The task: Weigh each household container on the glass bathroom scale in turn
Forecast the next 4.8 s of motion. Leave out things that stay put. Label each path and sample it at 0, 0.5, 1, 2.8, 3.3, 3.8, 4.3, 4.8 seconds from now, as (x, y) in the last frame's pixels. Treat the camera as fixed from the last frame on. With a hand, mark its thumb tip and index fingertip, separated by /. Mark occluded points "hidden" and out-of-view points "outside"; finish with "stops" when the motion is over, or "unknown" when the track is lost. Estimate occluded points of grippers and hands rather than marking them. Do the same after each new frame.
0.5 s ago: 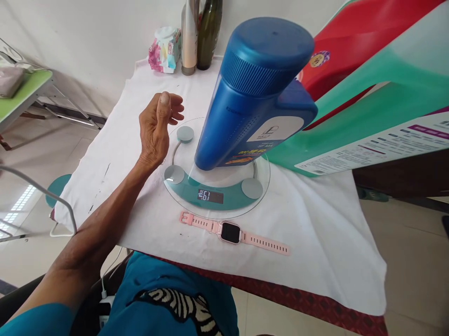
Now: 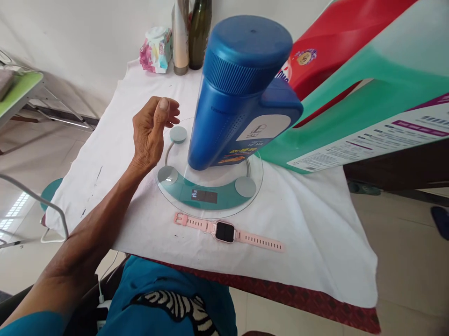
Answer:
blue plastic bottle: (239, 105) (239, 105) (244, 112) outside stops
translucent jug of green liquid: (365, 103) (365, 103) (365, 103) (365, 103) (320, 94) (275, 86) (227, 77) (228, 78)
left hand: (169, 98)/(177, 113) (220, 142)/(201, 92) (256, 131)/(216, 109) (340, 29)/outside unknown

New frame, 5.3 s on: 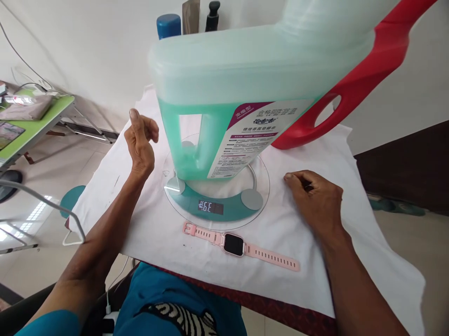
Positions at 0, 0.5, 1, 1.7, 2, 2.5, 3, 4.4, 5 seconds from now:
translucent jug of green liquid: (235, 98) (235, 98) (235, 98) (237, 93) (167, 10) (153, 69) (159, 67) stops
red OMO detergent bottle: (344, 93) (344, 93) (344, 93) (344, 93) (344, 93) (344, 93) (344, 93) (340, 44) (261, 95)
left hand: (130, 108)/(150, 139) (146, 118)/(154, 149) (146, 120)/(156, 150) (201, 73)/(174, 123) outside/(127, 60) (127, 48)/(132, 85) (138, 68)/(140, 90) (179, 128)/(193, 134) (179, 129)/(192, 136)
right hand: (289, 176)/(288, 181) (288, 177)/(288, 181) (287, 178)/(287, 182) (285, 176)/(287, 181) (287, 174)/(288, 181) (285, 172)/(288, 180) (285, 172)/(289, 181) (355, 65)/(371, 96) (300, 120)/(328, 165)

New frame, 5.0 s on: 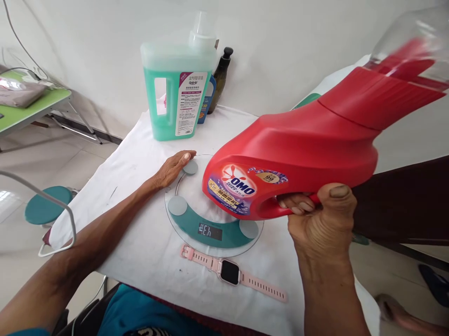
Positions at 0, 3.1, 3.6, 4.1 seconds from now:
red OMO detergent bottle: (298, 157) (273, 153) (261, 63) (229, 88)
right hand: (319, 178)/(326, 211) (287, 166)/(315, 206) (265, 61)/(277, 92) (232, 80)/(232, 101)

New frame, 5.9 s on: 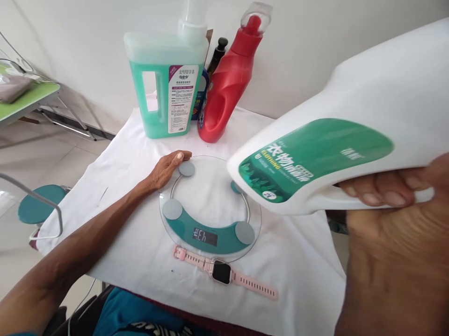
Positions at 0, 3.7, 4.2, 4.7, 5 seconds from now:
white detergent bottle with green label: hidden hidden (116, 99) (139, 115) (140, 114)
left hand: (182, 151)/(192, 158) (157, 215)/(151, 228) (168, 248)/(158, 235) (177, 248)/(164, 233) (166, 235)/(158, 230)

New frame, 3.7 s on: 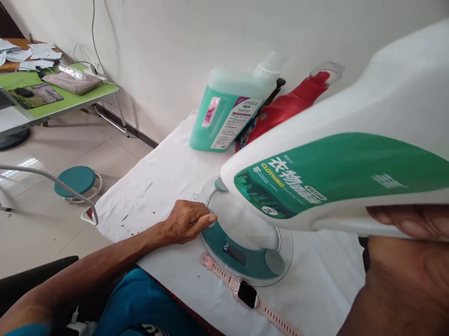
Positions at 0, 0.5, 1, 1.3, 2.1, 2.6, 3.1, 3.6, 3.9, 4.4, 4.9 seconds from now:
red OMO detergent bottle: (284, 110) (284, 110) (284, 110) (284, 110) (284, 110) (284, 110) (285, 120) (359, 121) (399, 173) (335, 207) hidden
white detergent bottle with green label: hidden (210, 116) (209, 129) (210, 128) (210, 122) stops
left hand: (214, 217)/(196, 228) (219, 251)/(198, 237) (223, 254)/(201, 237) (219, 238)/(199, 232) (216, 218)/(204, 225) (219, 221)/(203, 226) (218, 218)/(203, 222) (217, 214)/(202, 220) (211, 210)/(198, 220) (209, 205)/(193, 216) (207, 184)/(201, 188)

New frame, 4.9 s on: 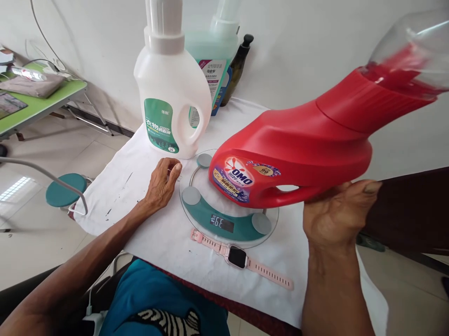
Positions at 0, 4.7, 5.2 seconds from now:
blue plastic bottle: (222, 91) (227, 79) (234, 81)

